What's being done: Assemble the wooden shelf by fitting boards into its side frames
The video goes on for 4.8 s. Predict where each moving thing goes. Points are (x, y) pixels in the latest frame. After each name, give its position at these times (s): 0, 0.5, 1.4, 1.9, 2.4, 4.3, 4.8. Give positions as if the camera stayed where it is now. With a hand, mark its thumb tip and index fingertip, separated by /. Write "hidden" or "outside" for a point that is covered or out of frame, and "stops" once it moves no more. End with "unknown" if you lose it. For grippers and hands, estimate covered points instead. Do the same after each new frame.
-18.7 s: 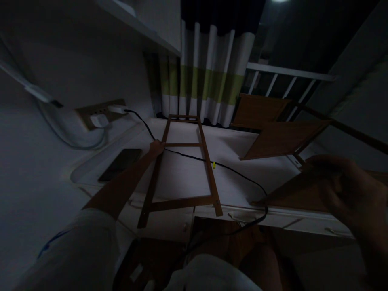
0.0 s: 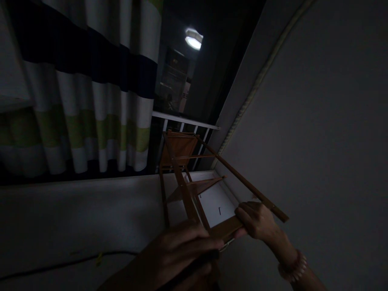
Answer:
black cable with yellow tag: (100, 255) (103, 251) (105, 248) stops
right hand: (234, 239)/(239, 220) (236, 242)/(240, 224) (233, 253)/(234, 233) (229, 243)/(232, 229) (228, 243)/(230, 226) (143, 288)/outside (146, 245)/(146, 245)

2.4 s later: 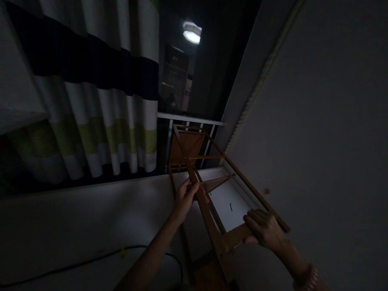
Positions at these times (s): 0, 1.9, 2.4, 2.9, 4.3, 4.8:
ladder-shaped wooden side frame: (216, 182) (212, 177) (212, 177) (212, 177) (214, 172) (213, 172)
small metal screw: hidden (162, 240) (157, 244) (152, 249) hidden hidden
left hand: (199, 182)/(199, 184) outside outside (115, 268)/(124, 256) (211, 226)/(214, 222) (213, 227)/(214, 226)
right hand: (245, 244)/(245, 225) (165, 285)/outside (162, 242)/(162, 242) (144, 258)/(149, 254) (237, 253)/(233, 244) (232, 250)/(228, 244)

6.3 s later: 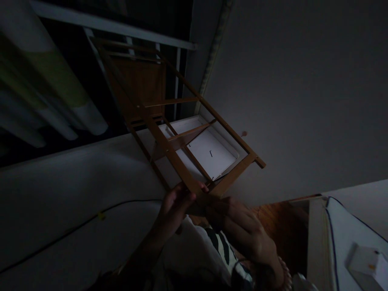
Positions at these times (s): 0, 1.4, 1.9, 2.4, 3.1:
ladder-shaped wooden side frame: (181, 128) (192, 131) (193, 130) (193, 129) (212, 122)
left hand: (196, 193)/(198, 190) (116, 221)/(118, 222) (67, 231)/(75, 227) (62, 224)/(69, 223) unknown
right hand: (222, 234)/(204, 221) (223, 220)/(226, 212) unknown

